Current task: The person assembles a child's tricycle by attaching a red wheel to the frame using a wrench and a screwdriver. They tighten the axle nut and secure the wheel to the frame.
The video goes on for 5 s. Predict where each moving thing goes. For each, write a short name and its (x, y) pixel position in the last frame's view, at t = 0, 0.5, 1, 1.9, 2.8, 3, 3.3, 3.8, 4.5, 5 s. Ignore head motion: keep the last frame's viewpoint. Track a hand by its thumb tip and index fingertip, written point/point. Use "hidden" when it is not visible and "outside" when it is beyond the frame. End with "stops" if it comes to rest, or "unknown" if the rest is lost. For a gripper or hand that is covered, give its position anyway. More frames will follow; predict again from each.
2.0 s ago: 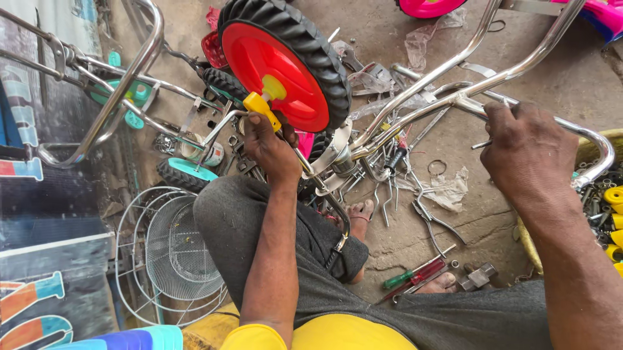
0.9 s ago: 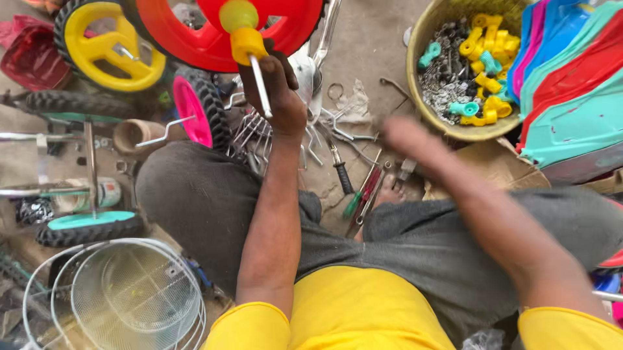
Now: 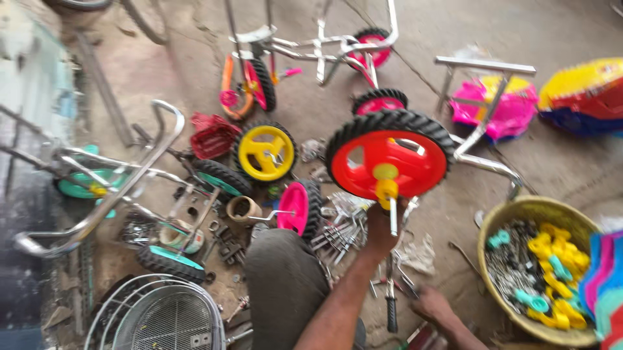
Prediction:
chrome tricycle frame with red wheel: (394, 173) (398, 171) (387, 167) (402, 165) (387, 155) (370, 158) (341, 174) (320, 178) (345, 184) (333, 177)
metal pliers: (407, 287) (452, 263) (431, 203) (496, 187) (525, 210) (481, 182) (437, 168) (424, 168) (458, 240) (458, 240)
left hand: (405, 201)/(405, 207) (407, 201)/(407, 202) (400, 198)/(398, 203) (404, 197)/(399, 199) (393, 193)/(392, 191) (374, 192)/(375, 190) (341, 197)/(340, 194) (318, 198)/(318, 192) (339, 193)/(336, 187) (295, 192)/(312, 182)
right hand: (408, 300)/(414, 291) (452, 283)/(449, 254) (440, 231)/(427, 211) (470, 207)/(500, 164) (478, 208)/(491, 203) (432, 195)/(435, 188) (392, 183)/(388, 177) (382, 190)/(390, 181) (406, 270)/(402, 262) (397, 271)/(398, 271)

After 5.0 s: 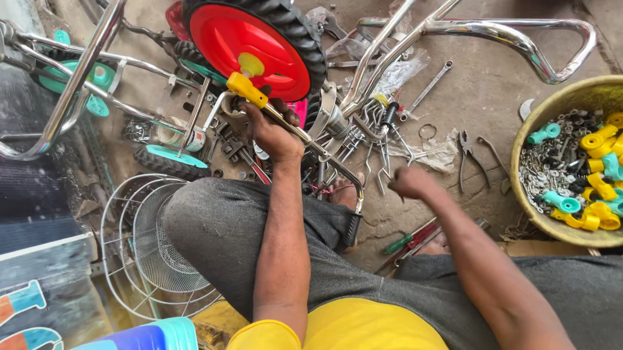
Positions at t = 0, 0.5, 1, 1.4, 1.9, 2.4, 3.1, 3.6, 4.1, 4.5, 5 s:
chrome tricycle frame with red wheel: (292, 83) (296, 92) (299, 90) (296, 84) (293, 77) (304, 80) (309, 76) (319, 68) (342, 60) (453, 79) (592, 155)
red Y-shaped socket wrench: (399, 185) (350, 134) (338, 132) (312, 105) (290, 103) (276, 134) (302, 99) (313, 96) (328, 113) (460, 141) hidden
left hand: (239, 107)/(267, 91) (242, 109)/(270, 98) (246, 106)/(270, 93) (245, 106)/(270, 95) (247, 108)/(272, 97) (269, 110)/(275, 100) (277, 106)/(284, 92) (277, 99)/(301, 93) (312, 99)/(331, 94) (462, 147)/(473, 143) outside
right hand: (391, 185)/(394, 185) (364, 131)/(354, 123) (349, 128)/(346, 118) (312, 106)/(319, 96) (289, 109)/(294, 95) (290, 125)/(290, 114) (296, 102)/(298, 101) (308, 97)/(309, 97) (354, 101)/(358, 97) (523, 109)/(520, 105) outside

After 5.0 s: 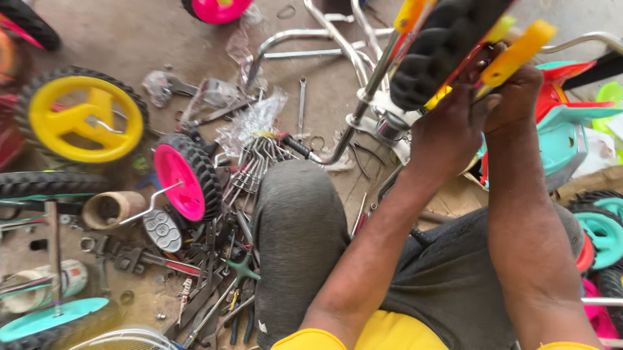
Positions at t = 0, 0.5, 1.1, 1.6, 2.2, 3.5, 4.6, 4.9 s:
chrome tricycle frame with red wheel: (419, 83) (461, 85) (459, 89) (300, 48) (263, 58) (269, 59) (268, 66) (268, 66)
red Y-shaped socket wrench: hidden hidden (617, 147) (399, 174) (374, 155) stops
left hand: (499, 97)/(475, 87) (531, 112)/(512, 97) (513, 115)/(496, 105) (346, 91)/(342, 86) (315, 99)/(308, 91) (320, 97)/(313, 89) (326, 99)/(316, 93) (326, 98)/(317, 93)
right hand: (500, 54)/(490, 55) (544, 86)/(536, 79) (570, 157)/(585, 148) (382, 178)/(383, 171) (406, 128)/(406, 122) (434, 126)/(433, 123) (423, 127)/(422, 123) (416, 131)/(414, 125)

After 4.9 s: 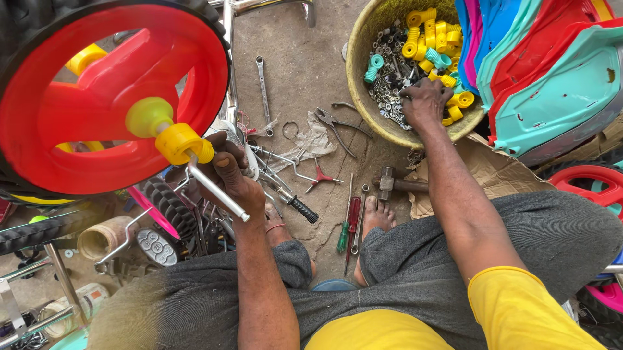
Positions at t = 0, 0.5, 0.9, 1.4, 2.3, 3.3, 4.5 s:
chrome tricycle frame with red wheel: (164, 119) (164, 120) (166, 123) (169, 118) (219, 139) (209, 139) (209, 139)
left hand: (219, 159)/(226, 137) (220, 156)/(225, 136) (221, 157)/(227, 137) (223, 152)/(229, 133) (287, 184)/(267, 197) (421, 133)/(411, 126) (316, 183)/(310, 177)
right hand: (405, 103)/(402, 96) (416, 100)/(429, 80) (412, 118)/(406, 115) (432, 105)/(427, 95) (435, 81)/(431, 77) (429, 96)/(431, 90) (331, 181)/(317, 155)

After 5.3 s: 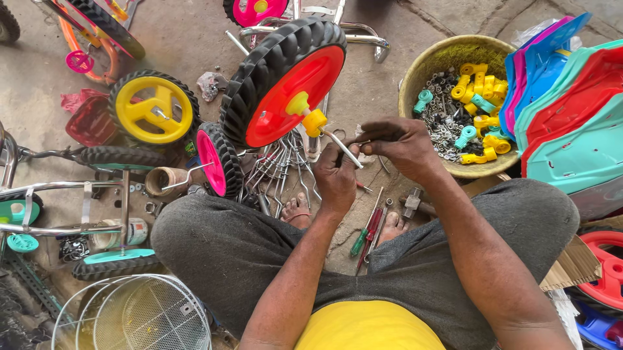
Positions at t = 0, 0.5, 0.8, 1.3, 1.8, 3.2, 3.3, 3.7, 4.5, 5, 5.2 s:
chrome tricycle frame with red wheel: (297, 103) (297, 103) (297, 103) (296, 104) (297, 98) (329, 77) (333, 74) (343, 80) (379, 50) (446, 60) (457, 55)
small metal bolt: (360, 143) (349, 135) (346, 134) (323, 130) hidden hidden hidden hidden hidden hidden hidden
left hand: (354, 149)/(356, 144) (346, 147)/(344, 138) (344, 148)/(341, 139) (304, 146)/(301, 134) (312, 136)/(308, 121) (375, 90)/(380, 75) (380, 81)/(383, 67) (390, 85)/(390, 63) (436, 54)/(434, 50) (504, 83)/(496, 70) (510, 90)/(494, 93)
right hand: (366, 147)/(363, 126) (362, 141)/(357, 121) (354, 134)/(351, 122) (332, 113)/(329, 105) (330, 114)/(326, 107) (396, 53)/(391, 47) (404, 44)/(399, 33) (422, 42)/(408, 33) (482, 21)/(472, 14) (534, 59)/(529, 40) (542, 63)/(532, 52)

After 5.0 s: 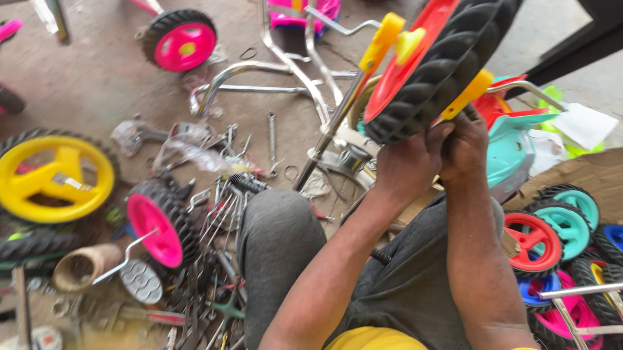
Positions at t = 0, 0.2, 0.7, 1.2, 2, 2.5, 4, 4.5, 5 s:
chrome tricycle frame with red wheel: (394, 107) (403, 103) (411, 99) (409, 102) (411, 104) (411, 104) (407, 101) (363, 86) (252, 112)
left hand: (449, 125)/(435, 113) (451, 129)/(434, 131) (462, 133)/(439, 142) (462, 136)/(442, 134) (463, 137)/(443, 132) (462, 137)/(441, 140) (456, 135)/(436, 129) (391, 133)/(378, 132) (274, 157)/(280, 168)
right hand: (455, 102)/(447, 87) (463, 105)/(453, 97) (471, 107)/(457, 95) (477, 109)/(467, 94) (476, 115)/(468, 98) (476, 111)/(467, 96) (471, 110)/(457, 93) (415, 127)/(405, 112) (294, 142)/(291, 143)

